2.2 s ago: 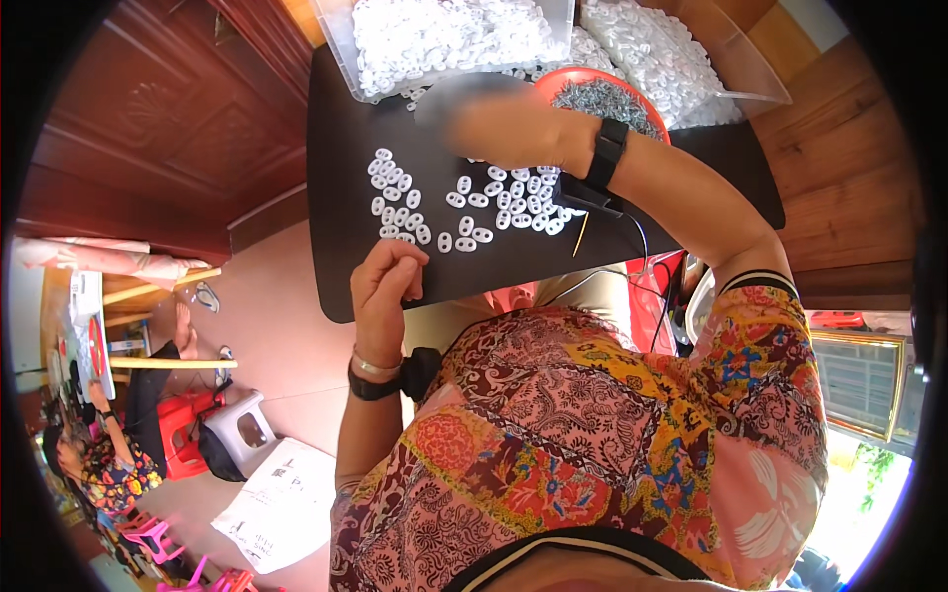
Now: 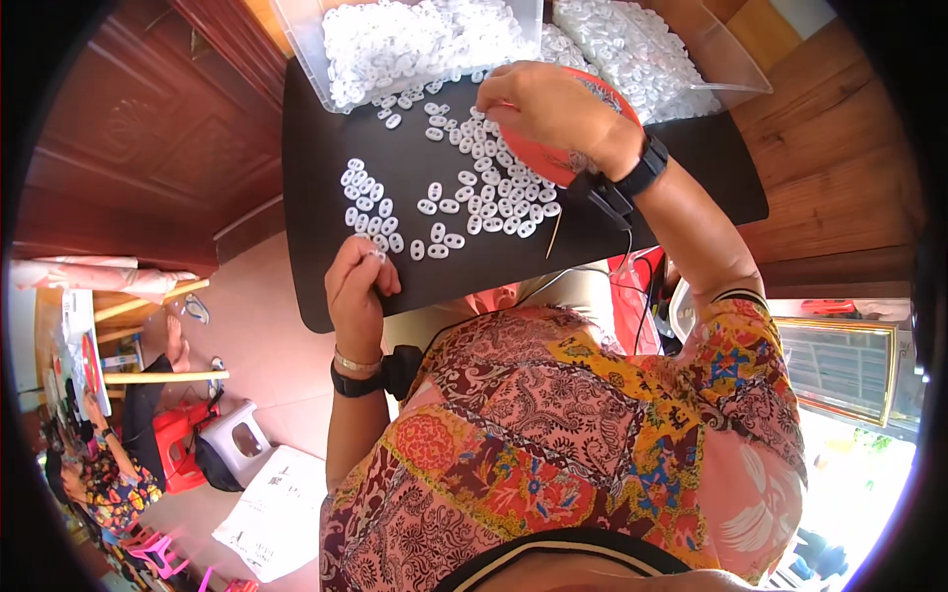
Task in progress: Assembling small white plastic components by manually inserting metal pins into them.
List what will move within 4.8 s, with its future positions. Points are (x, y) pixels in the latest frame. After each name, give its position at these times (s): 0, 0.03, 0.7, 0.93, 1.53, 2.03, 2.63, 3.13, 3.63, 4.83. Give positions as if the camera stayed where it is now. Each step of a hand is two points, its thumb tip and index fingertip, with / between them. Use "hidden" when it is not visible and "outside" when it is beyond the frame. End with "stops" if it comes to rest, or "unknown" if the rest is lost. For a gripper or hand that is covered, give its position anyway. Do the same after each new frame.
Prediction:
white oval plastic piece: (378, 256) (377, 258) (381, 263) (380, 265) (378, 264) (403, 236) (433, 252) (443, 259) (377, 270) (375, 272)
small metal pin: hidden hidden hidden hidden hidden hidden (436, 242) (440, 254) (375, 261) (375, 264)
left hand: (373, 255)/(383, 266) (373, 257)/(382, 267) (377, 264)/(385, 273) (374, 266)/(383, 272) (373, 265)/(383, 271) (398, 241)/(408, 244) (429, 258)/(434, 262) (439, 263)/(440, 275) (374, 271)/(378, 283) (372, 274)/(378, 282)
right hand: (493, 113)/(487, 106) (496, 106)/(489, 100) (568, 124)/(563, 119) (554, 149)/(553, 146) (549, 127)/(548, 120) (538, 120)/(533, 123) (441, 233)/(437, 239) (446, 246)/(454, 240) (449, 188)/(443, 178) (433, 247)/(430, 239)

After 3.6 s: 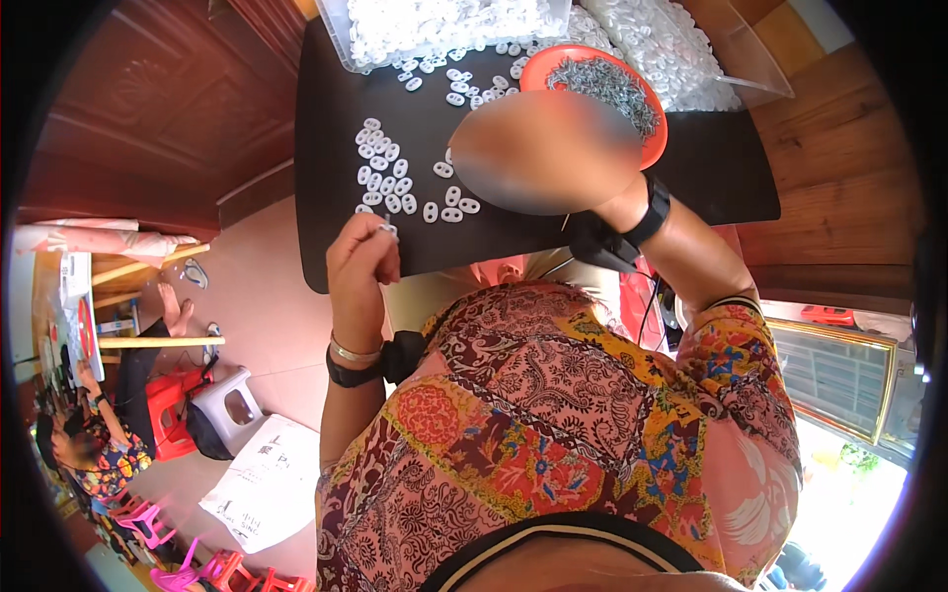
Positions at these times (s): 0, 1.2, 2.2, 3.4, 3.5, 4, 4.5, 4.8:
white oval plastic piece: (388, 229) (386, 232) (426, 199) (445, 211) (445, 212) (447, 207) (451, 219) hidden
small metal pin: (387, 221) (386, 223) (425, 190) hidden hidden hidden hidden hidden
white oval plastic piece: hidden hidden (437, 181) (447, 199) (446, 200) (451, 200) (452, 214) hidden
left hand: (385, 230)/(389, 244) (382, 234)/(388, 243) (413, 196)/(425, 213) (441, 216)/(440, 235) (441, 217)/(443, 235) (438, 198)/(453, 218) (430, 206)/(454, 218) (432, 215)/(456, 226)
right hand: (470, 151)/(464, 140) (446, 212)/(444, 203) (452, 178)/(446, 177) (462, 204)/(451, 198) (462, 206)/(451, 199) (460, 219)/(454, 199) (460, 234)/(452, 204) (459, 242)/(451, 213)

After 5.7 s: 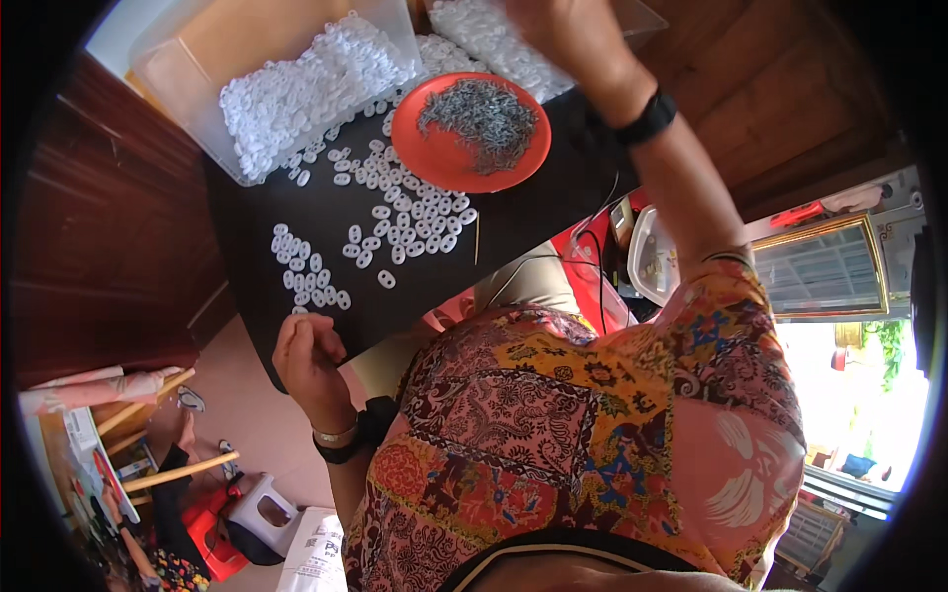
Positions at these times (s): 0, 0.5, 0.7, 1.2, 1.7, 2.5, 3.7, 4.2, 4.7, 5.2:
white oval plastic piece: hidden hidden hidden hidden hidden hidden (352, 296) (353, 300) (355, 304) (375, 313)
left hand: (299, 321)/(326, 325) (308, 320)/(331, 321) (311, 324)/(333, 324) (316, 324)/(336, 325) (318, 327)/(338, 325) (365, 278)/(375, 279) (339, 292)/(356, 298) (317, 293)/(336, 289) (342, 299)/(354, 308) (365, 309)/(374, 314)
right hand: (506, 6)/outside (390, 174)/(383, 173) (392, 194)/(393, 191) (390, 187)/(385, 180) (400, 203)/(392, 192) (379, 280)/(366, 268) (361, 289)/(362, 278) (347, 295)/(342, 286) (360, 291)/(364, 282) (377, 300)/(380, 291)

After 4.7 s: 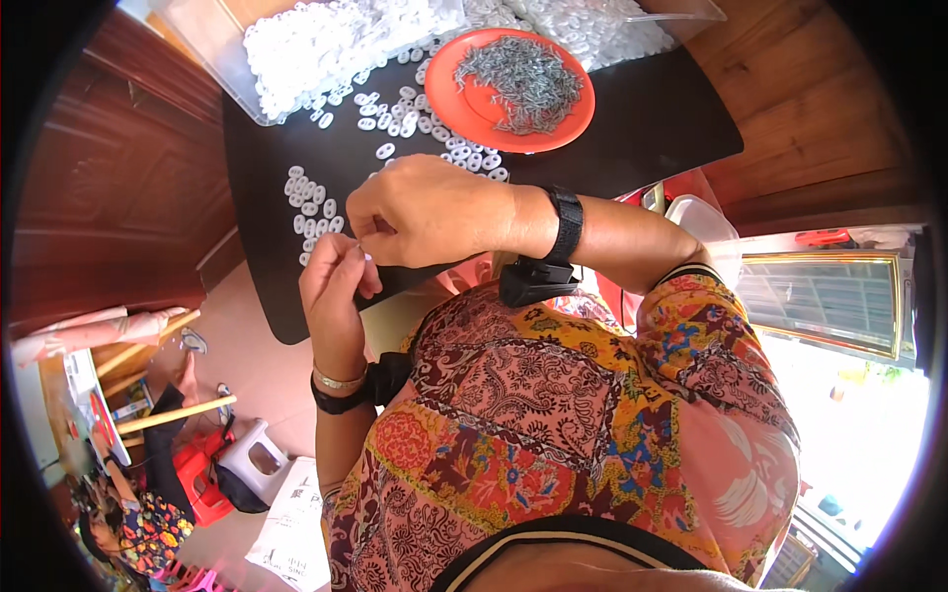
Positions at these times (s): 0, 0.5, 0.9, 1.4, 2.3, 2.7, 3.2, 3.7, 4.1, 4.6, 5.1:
white oval plastic piece: (366, 256) (386, 267) hidden hidden (362, 263) (362, 264) (362, 265) (364, 263) (368, 261) (372, 244) (379, 247)
small metal pin: hidden hidden hidden hidden hidden hidden hidden hidden hidden (421, 177) (378, 239)
left hand: (353, 249)/(365, 259) (376, 262)/(386, 268) (372, 258)/(386, 263) (373, 254)/(388, 260) (353, 262)/(365, 268) (353, 263)/(367, 267) (352, 264)/(366, 266) (358, 262)/(369, 266) (361, 261)/(371, 268) (367, 246)/(377, 253) (376, 252)/(378, 258)
right hand: (372, 242)/(377, 233) (390, 254)/(394, 244) (392, 271)/(392, 261) (400, 255)/(389, 243) (467, 96)/(475, 96) (461, 92)/(465, 93) (474, 73)/(466, 74) (461, 85)/(459, 84) (490, 76)/(484, 71) (430, 167)/(423, 172) (381, 233)/(385, 237)

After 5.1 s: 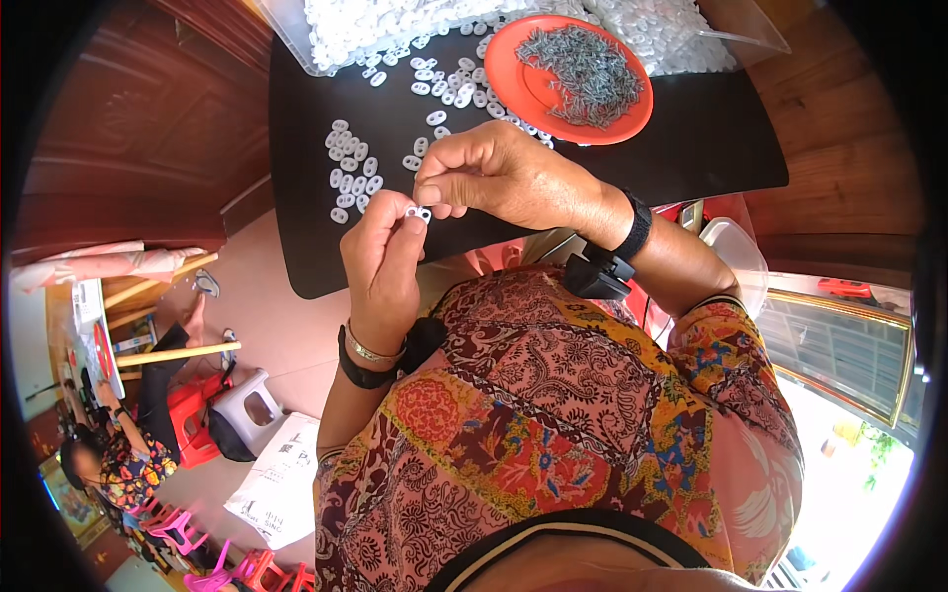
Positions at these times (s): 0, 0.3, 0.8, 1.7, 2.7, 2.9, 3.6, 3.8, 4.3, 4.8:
white oval plastic piece: (418, 213) (426, 218) (431, 229) (419, 227) (361, 225) (358, 229) (357, 231) (357, 230) (358, 228) (382, 208)
small metal pin: (419, 204) (423, 209) (421, 214) (418, 223) (360, 218) (356, 222) (356, 222) (356, 221) (358, 219) (382, 200)
left hand: (415, 217)/(415, 225) (422, 221)/(419, 232) (426, 228)/(424, 238) (413, 230)/(418, 239) (356, 226)/(366, 236) (352, 231)/(361, 239) (350, 231)/(358, 237) (350, 230)/(359, 236) (352, 231)/(362, 234) (373, 208)/(387, 217)
right hand: (424, 198)/(426, 204) (431, 205)/(434, 204) (428, 221)/(445, 213) (420, 220)/(427, 211) (458, 132)/(445, 128) (480, 112)/(472, 107) (436, 145)/(430, 141) (435, 153)/(433, 148) (434, 153)/(423, 148) (416, 150)/(403, 143)

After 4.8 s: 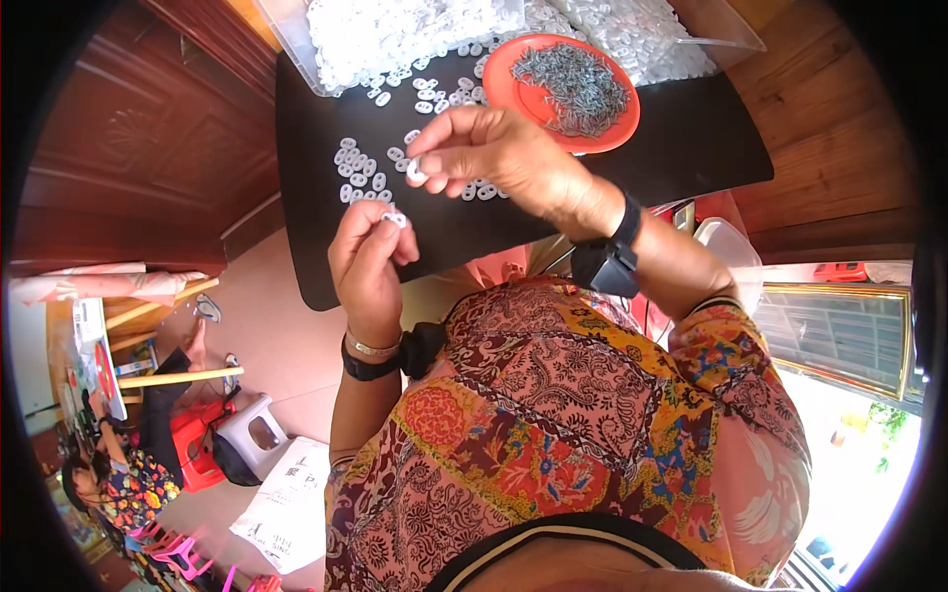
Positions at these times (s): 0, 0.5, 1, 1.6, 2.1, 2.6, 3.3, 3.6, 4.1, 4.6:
white oval plastic piece: (394, 219) (408, 206) (418, 215) (423, 222) (429, 221) (431, 221) (432, 224) (431, 218) (433, 219) (441, 222)
small metal pin: (394, 212) (406, 196) (419, 205) (424, 213) (428, 214) hidden hidden hidden hidden hidden
white oval plastic piece: (416, 172) (430, 180) (431, 186) (430, 196) (436, 199) (434, 209) (439, 210) (433, 208) (437, 211) (442, 218)
left hand: (385, 219)/(398, 228) (396, 206)/(412, 211) (411, 218)/(416, 230) (419, 224)/(420, 238) (425, 225)/(426, 239) (426, 224)/(428, 239) (431, 226)/(430, 242) (430, 222)/(436, 234) (426, 212)/(440, 223) (422, 212)/(441, 234)
right hand: (426, 162)/(412, 157) (443, 169)/(430, 170) (443, 181)/(431, 176) (442, 194)/(430, 188) (447, 201)/(438, 195) (448, 205)/(441, 206) (452, 209)/(442, 203) (448, 235)/(433, 203) stops

